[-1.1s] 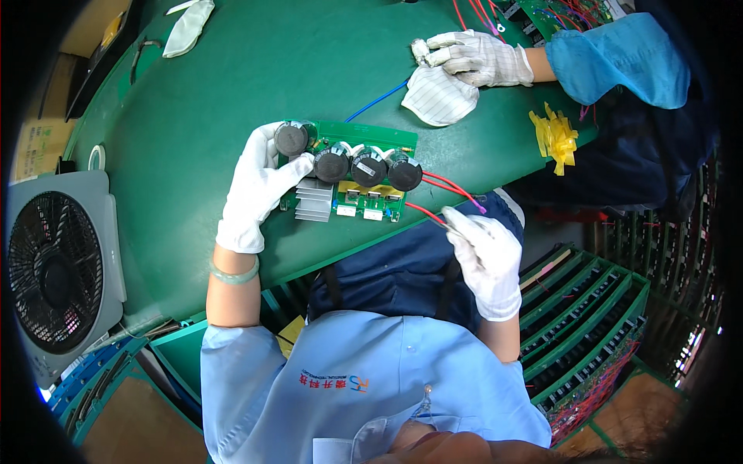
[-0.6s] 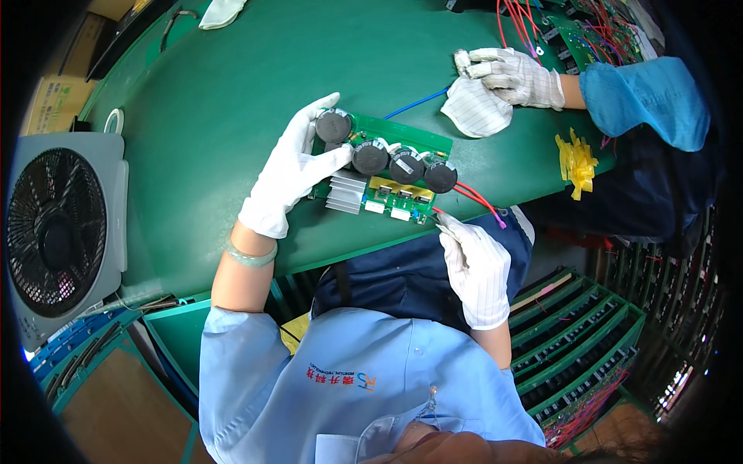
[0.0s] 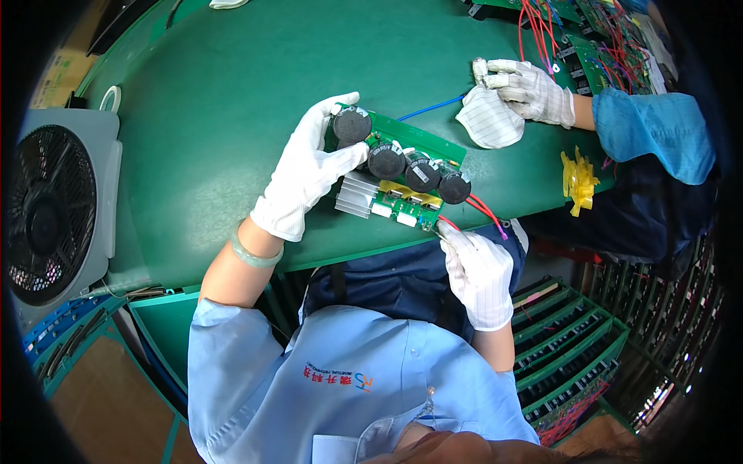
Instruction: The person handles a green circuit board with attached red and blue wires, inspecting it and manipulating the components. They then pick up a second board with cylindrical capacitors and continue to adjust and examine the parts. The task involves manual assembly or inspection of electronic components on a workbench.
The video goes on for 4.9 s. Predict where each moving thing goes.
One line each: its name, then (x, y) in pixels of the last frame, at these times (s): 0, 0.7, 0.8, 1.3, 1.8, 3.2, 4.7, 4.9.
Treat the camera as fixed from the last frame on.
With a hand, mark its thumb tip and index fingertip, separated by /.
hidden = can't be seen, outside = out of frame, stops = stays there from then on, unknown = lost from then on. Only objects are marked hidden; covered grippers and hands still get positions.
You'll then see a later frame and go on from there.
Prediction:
metal tweezers: (440, 234) (442, 223) (441, 224) (446, 223) (417, 236) (425, 251) (457, 208) (453, 200)
right hand: (450, 245)/(447, 223) (460, 243)/(453, 210) (462, 244)/(453, 212) (461, 231)/(460, 216) (419, 249)/(417, 235) (422, 259)/(422, 245) (467, 226)/(472, 210) (468, 216)/(474, 202)

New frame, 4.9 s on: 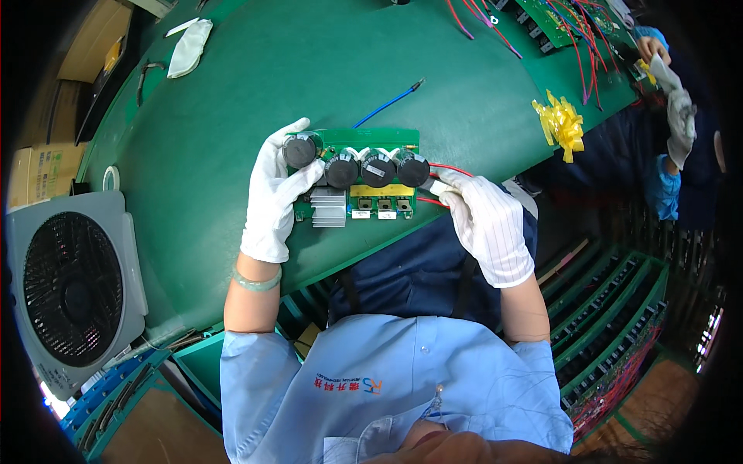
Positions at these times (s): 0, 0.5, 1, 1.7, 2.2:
yellow tape strip: (382, 190) (386, 192) (391, 191) (463, 200) (568, 139)
left hand: (323, 165)/(303, 124) (329, 166)/(308, 123) (329, 165)/(310, 122) (338, 168)/(320, 121) (299, 171)/(313, 124)
right hand: (448, 196)/(449, 181) (450, 190)/(451, 175) (446, 193)/(454, 181) (485, 213)/(503, 219) (573, 153)/(579, 180)

